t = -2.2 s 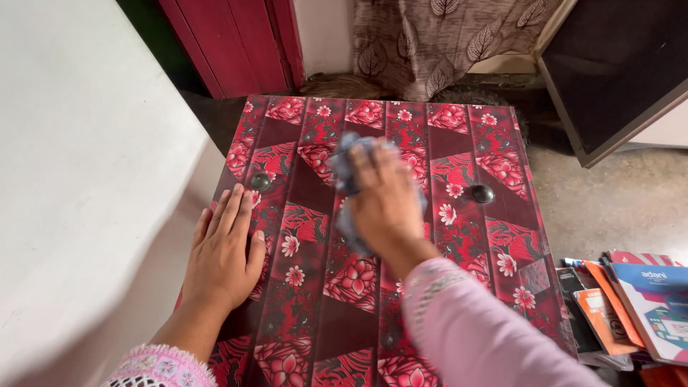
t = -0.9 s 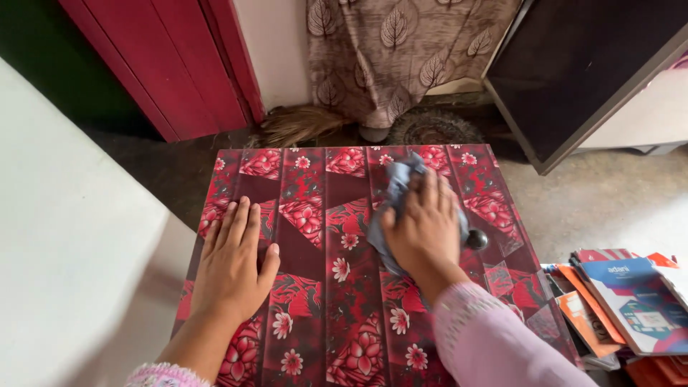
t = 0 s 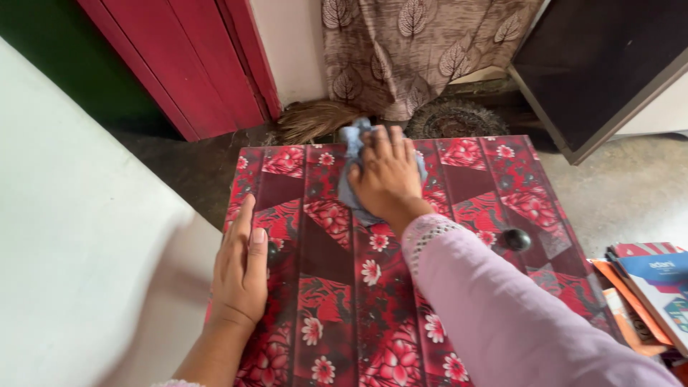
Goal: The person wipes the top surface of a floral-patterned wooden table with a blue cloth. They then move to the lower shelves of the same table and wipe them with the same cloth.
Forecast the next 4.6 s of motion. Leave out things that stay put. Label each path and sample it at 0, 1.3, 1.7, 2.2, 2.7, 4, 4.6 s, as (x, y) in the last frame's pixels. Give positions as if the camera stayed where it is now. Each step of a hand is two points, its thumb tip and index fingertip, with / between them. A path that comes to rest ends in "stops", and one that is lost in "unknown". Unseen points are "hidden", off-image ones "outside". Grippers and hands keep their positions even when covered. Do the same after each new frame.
blue cloth: (376, 172) (325, 205) (314, 185) (501, 180) (329, 227) (314, 198) (306, 177)
left hand: (258, 231)/(247, 199) (265, 231)/(248, 192) (285, 229)/(268, 193) (300, 227)/(273, 193) (279, 226)/(272, 194) (296, 232)/(267, 196) (200, 223)/(219, 196)
right hand: (356, 166)/(368, 135) (313, 213)/(322, 185) (287, 193)/(308, 155) (474, 168)/(520, 145) (294, 239)/(329, 201) (299, 208)/(299, 172) (275, 185)/(291, 149)

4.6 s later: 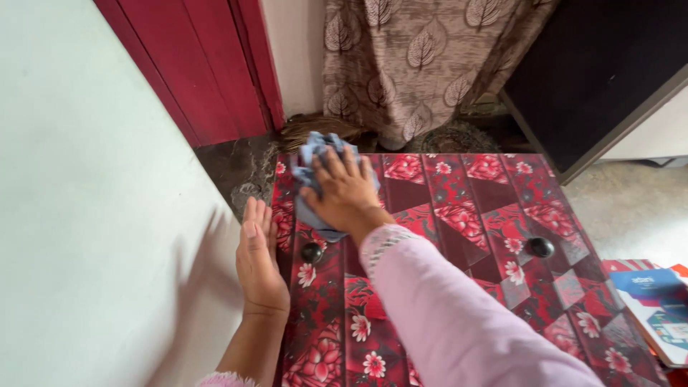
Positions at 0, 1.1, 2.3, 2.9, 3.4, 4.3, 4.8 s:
blue cloth: (331, 183) (459, 205) (515, 232) (522, 251) (514, 245) (470, 306) (482, 294)
left hand: (245, 224)/(253, 199) (277, 217)/(273, 192) (287, 222)/(274, 200) (293, 237)/(274, 209) (251, 329)/(238, 302) (237, 340)/(235, 316) (234, 379)/(223, 375)
right hand: (303, 190)/(316, 156) (428, 205)/(453, 178) (486, 231)/(524, 206) (486, 254)/(526, 218) (496, 253)/(515, 217) (445, 322)/(459, 269) (463, 308)/(471, 260)

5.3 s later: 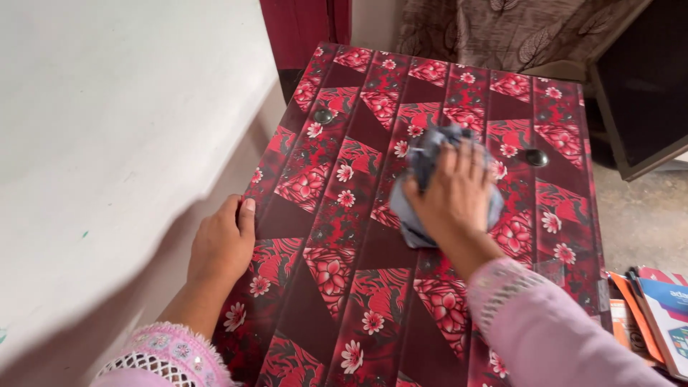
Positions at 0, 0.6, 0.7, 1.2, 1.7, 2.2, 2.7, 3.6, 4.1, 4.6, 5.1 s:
blue cloth: (443, 185) (377, 227) (444, 208) (396, 140) (293, 187) (436, 208) (393, 244) (426, 225) (351, 265) (455, 262) (334, 288)
left hand: (250, 201)/(244, 210) (238, 204)/(239, 213) (237, 205)/(239, 214) (242, 205)/(244, 216) (241, 207)/(242, 217) (239, 208)/(240, 216) (239, 202)/(239, 210) (232, 203)/(240, 201) (237, 205)/(242, 212) stops
right hand: (411, 178)/(450, 141) (354, 225)/(367, 186) (420, 200)/(439, 169) (364, 133)/(392, 100) (261, 190)/(276, 146) (402, 200)/(419, 163) (355, 232)/(397, 192) (387, 210)/(438, 179) (319, 253)/(348, 211) (422, 241)/(474, 217) (293, 279)/(333, 229)

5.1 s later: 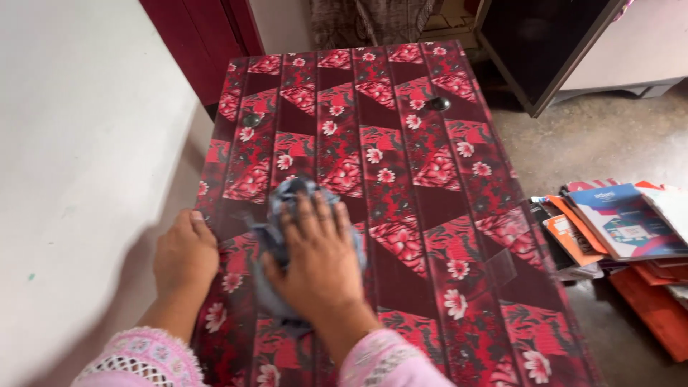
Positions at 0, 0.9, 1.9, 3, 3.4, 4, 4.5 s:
blue cloth: (304, 249) (398, 177) (363, 184) (433, 227) (352, 235) (227, 280) (440, 237)
left hand: (199, 213)/(196, 217) (305, 218)/(285, 184) (305, 229)/(287, 195) (302, 220)/(280, 191) (219, 246)/(209, 223) (187, 255)/(191, 278) (185, 249)/(189, 275)
right hand: (266, 251)/(289, 201) (365, 177)/(382, 137) (336, 193)/(350, 151) (399, 224)/(432, 185) (313, 237)/(348, 190) (199, 292)/(200, 246) (406, 231)/(431, 193)

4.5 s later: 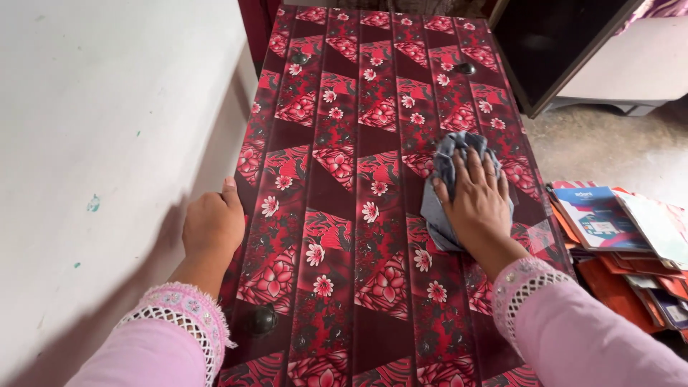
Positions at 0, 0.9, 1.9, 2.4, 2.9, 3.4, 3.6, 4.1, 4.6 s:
blue cloth: (464, 189) (415, 219) (390, 213) (267, 313) (334, 237) (252, 342) (276, 378) (400, 351) outside
left hand: (230, 180)/(225, 208) (225, 185)/(220, 212) (200, 255)/(188, 282) (189, 252)/(187, 280) (187, 255)/(186, 276) (193, 249)/(197, 271) (194, 259)/(197, 271) (194, 329)/(200, 331) (181, 319)/(194, 326)
right hand: (436, 181)/(459, 150) (381, 212)/(406, 173) (354, 211)/(374, 168) (232, 339)/(235, 276) (290, 242)/(321, 192) (219, 353)/(216, 307) outside/(232, 342) (358, 350)/(381, 296) outside

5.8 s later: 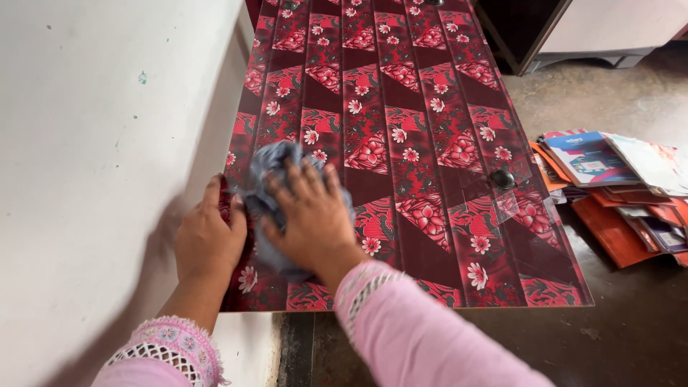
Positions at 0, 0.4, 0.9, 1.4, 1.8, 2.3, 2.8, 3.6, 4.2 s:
blue cloth: (292, 206) (445, 154) (369, 215) (402, 248) (484, 189) (474, 156) (502, 187) (473, 240) (522, 182)
left hand: (237, 200)/(217, 176) (236, 200)/(226, 174) (232, 199)/(225, 176) (239, 203)/(230, 181) (326, 170)/(319, 143) (330, 173)/(316, 143) (330, 174)/(318, 144) (331, 171)/(318, 142) (336, 172)/(323, 143)
right hand: (266, 217)/(279, 170) (411, 155)/(433, 121) (335, 217)/(363, 173) (380, 257)/(386, 209) (454, 189)/(474, 152) (444, 155)/(479, 122) (476, 187)/(513, 152) (469, 271)/(448, 224) (489, 181)/(526, 151)

